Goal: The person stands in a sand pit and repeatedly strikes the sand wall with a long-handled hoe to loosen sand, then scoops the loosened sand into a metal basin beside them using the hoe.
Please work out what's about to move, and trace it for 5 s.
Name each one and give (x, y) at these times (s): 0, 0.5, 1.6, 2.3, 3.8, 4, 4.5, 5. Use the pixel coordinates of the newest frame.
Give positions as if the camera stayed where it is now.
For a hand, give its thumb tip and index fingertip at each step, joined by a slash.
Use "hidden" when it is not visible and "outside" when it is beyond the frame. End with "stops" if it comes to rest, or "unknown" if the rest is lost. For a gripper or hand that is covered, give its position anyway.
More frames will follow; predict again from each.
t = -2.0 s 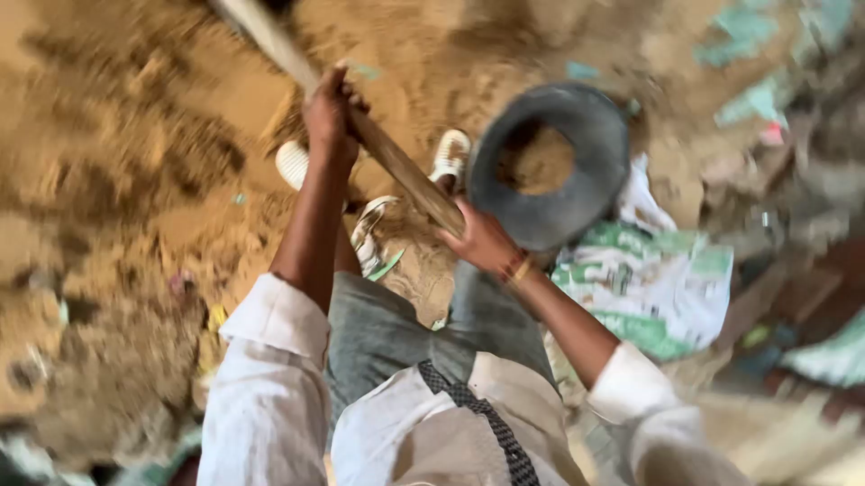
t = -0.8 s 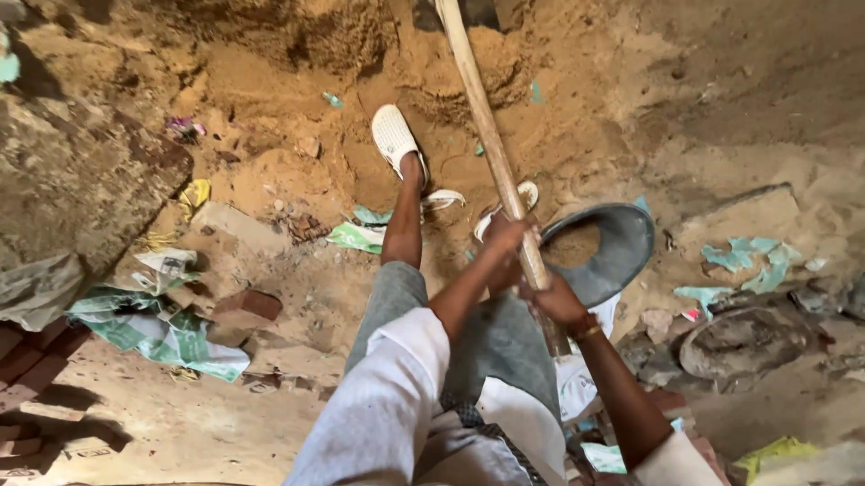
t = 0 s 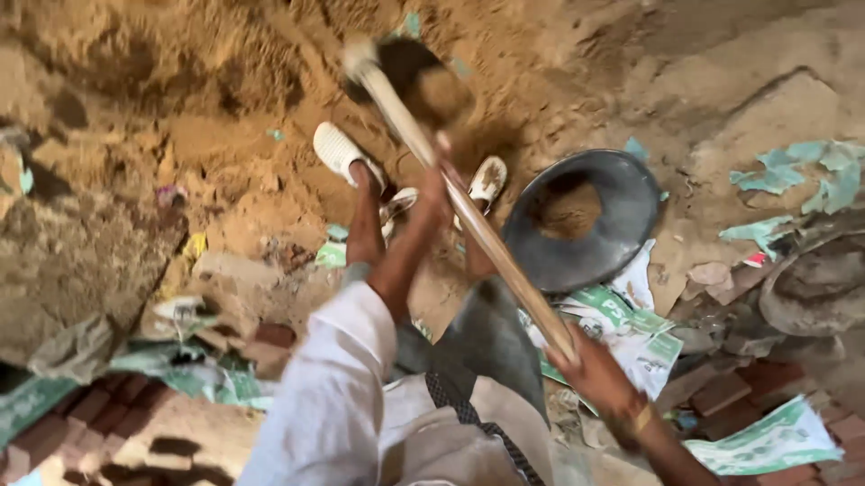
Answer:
long wooden-handled hoe: (439, 173) (571, 258) (378, 147) (391, 151) (494, 139) (464, 165) (425, 232) (470, 223)
left hand: (440, 152)/(447, 165) (592, 269)/(593, 276) (456, 199)/(458, 206) (445, 176)/(447, 177) (503, 166)/(498, 181) (477, 218)/(471, 231) (446, 280)/(446, 288) (488, 238)/(489, 247)
right hand: (547, 352)/(556, 317) (636, 447)/(646, 432) (453, 280)/(465, 259) (413, 227)/(422, 221) (468, 234)/(479, 217) (449, 274)/(450, 278) (415, 325)/(416, 325) (478, 324)/(476, 319)

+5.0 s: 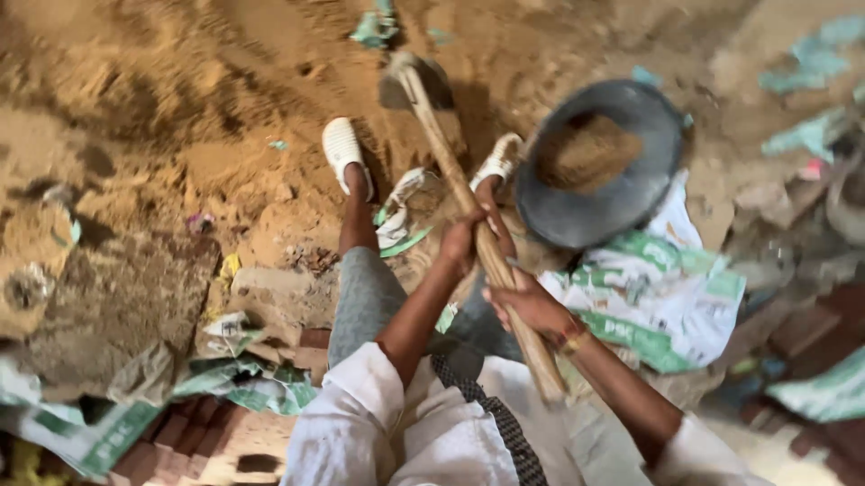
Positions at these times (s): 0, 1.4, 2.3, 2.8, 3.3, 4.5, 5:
long wooden-handled hoe: (462, 193) (352, 311) (225, 134) hidden outside outside outside
left hand: (485, 206)/(490, 215) (300, 255)/(308, 267) (179, 81)/(179, 95) unknown
right hand: (487, 290)/(486, 287) (542, 366)/(539, 327) (485, 177)/(502, 125) outside outside outside outside

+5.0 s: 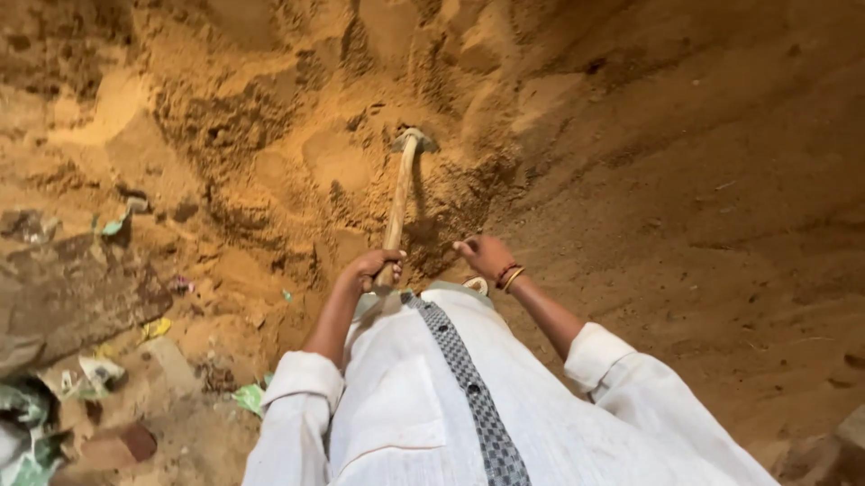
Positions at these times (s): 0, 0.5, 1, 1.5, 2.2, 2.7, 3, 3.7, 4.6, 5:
long wooden-handled hoe: (400, 200) (341, 194) (331, 173) (373, 205) (474, 161) (449, 291) (454, 298) (497, 64) outside outside
left hand: (404, 253)/(401, 258) (329, 238)/(329, 242) (307, 250)/(304, 238) (345, 313)/(329, 292) (289, 289)/(286, 274) (247, 308)/(251, 296) (242, 246)/(247, 239) (244, 104)/(248, 104) outside outside
right hand: (455, 242)/(463, 250) (410, 243)/(418, 247) (365, 193)/(370, 212) (380, 207)/(376, 215) (410, 164)/(405, 178) (455, 266)/(452, 284) (474, 273)/(468, 289) (501, 40)/(500, 55) outside outside

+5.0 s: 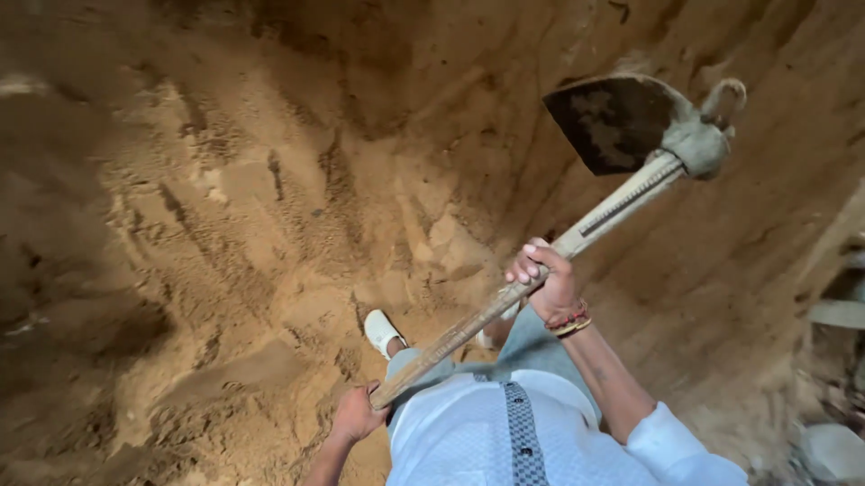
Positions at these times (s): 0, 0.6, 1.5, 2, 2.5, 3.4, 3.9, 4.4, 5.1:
long wooden-handled hoe: (565, 248) (594, 84) (508, 188) (534, 168) (484, 194) (546, 163) (513, 223) (514, 226) (523, 228)
left hand: (390, 405)/(385, 395) (507, 234)/(502, 222) (484, 322)/(480, 319) (489, 330)/(479, 322) (500, 324)/(497, 322) (513, 298)/(504, 300) (508, 356)/(505, 353) (504, 363)/(499, 360) (513, 392)/(500, 397)
right hand: (532, 248)/(542, 262) (601, 26)/(604, 42) (499, 175)/(501, 176) (502, 157)/(509, 160) (479, 189)/(477, 192) (533, 147)/(543, 149) (506, 228)/(512, 229) (508, 222)/(513, 226) (507, 239)/(510, 240)

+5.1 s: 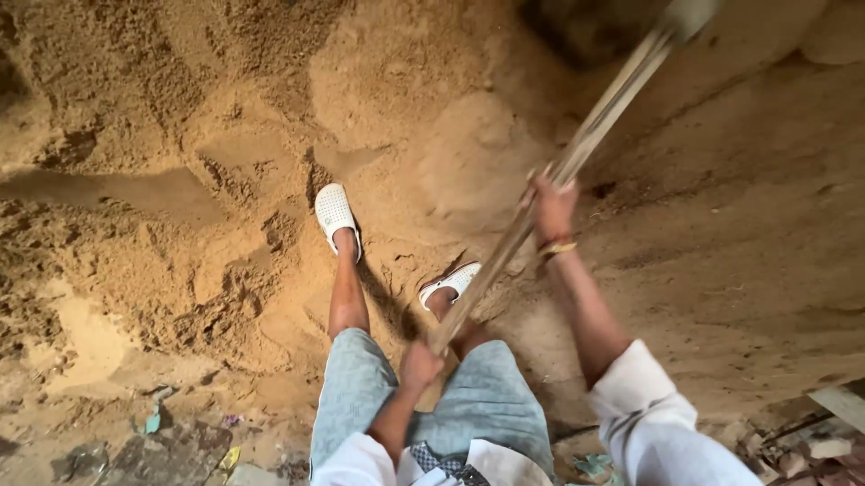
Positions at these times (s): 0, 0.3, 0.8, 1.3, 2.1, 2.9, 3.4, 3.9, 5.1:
long wooden-handled hoe: (568, 165) (552, 74) (453, 135) (458, 143) (657, 133) (479, 250) (482, 250) (468, 257) (439, 281)
left hand: (445, 354)/(429, 350) (465, 238)/(451, 223) (431, 334)/(428, 331) (433, 343)/(429, 339) (492, 325)/(470, 301) (418, 426)/(414, 426) (419, 418)/(412, 425) (424, 421)/(421, 430) (362, 446)/(356, 438)
right hand: (537, 173)/(540, 176) outside (435, 168)/(449, 177) (447, 138)/(448, 145) (644, 107)/(648, 111) (455, 264)/(458, 273) (458, 266)/(460, 273) (454, 258)/(457, 261) (406, 300)/(409, 302)

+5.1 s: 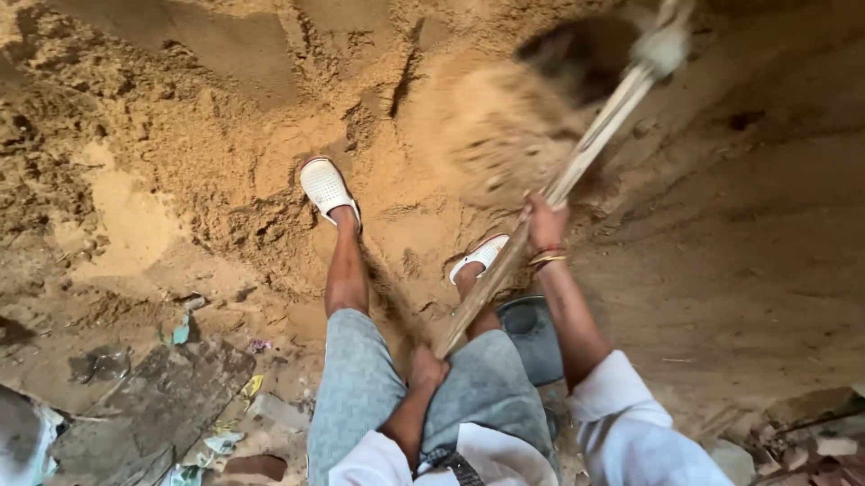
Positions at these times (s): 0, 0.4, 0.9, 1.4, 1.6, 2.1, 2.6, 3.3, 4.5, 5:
long wooden-handled hoe: (568, 180) (627, 104) (512, 179) (600, 91) (585, 53) (498, 164) (491, 172) (664, 127) (515, 308) (481, 310)
left hand: (443, 362)/(433, 355) (496, 258)/(486, 222) (447, 346)/(440, 330) (501, 246)/(488, 212) (554, 142)/(544, 116) (465, 335)/(458, 319) (450, 343)/(437, 343) (531, 372)/(513, 352) (510, 373)/(504, 382) (484, 345)/(484, 354)
right hand: (532, 194)/(535, 197) (661, 21)/(663, 31) (481, 214)/(481, 218) (603, 55)/(634, 31) outside (451, 266)/(464, 256) (468, 184)/(472, 188) (636, 118)/(630, 135) (637, 325)/(631, 319) (577, 352)/(572, 352)

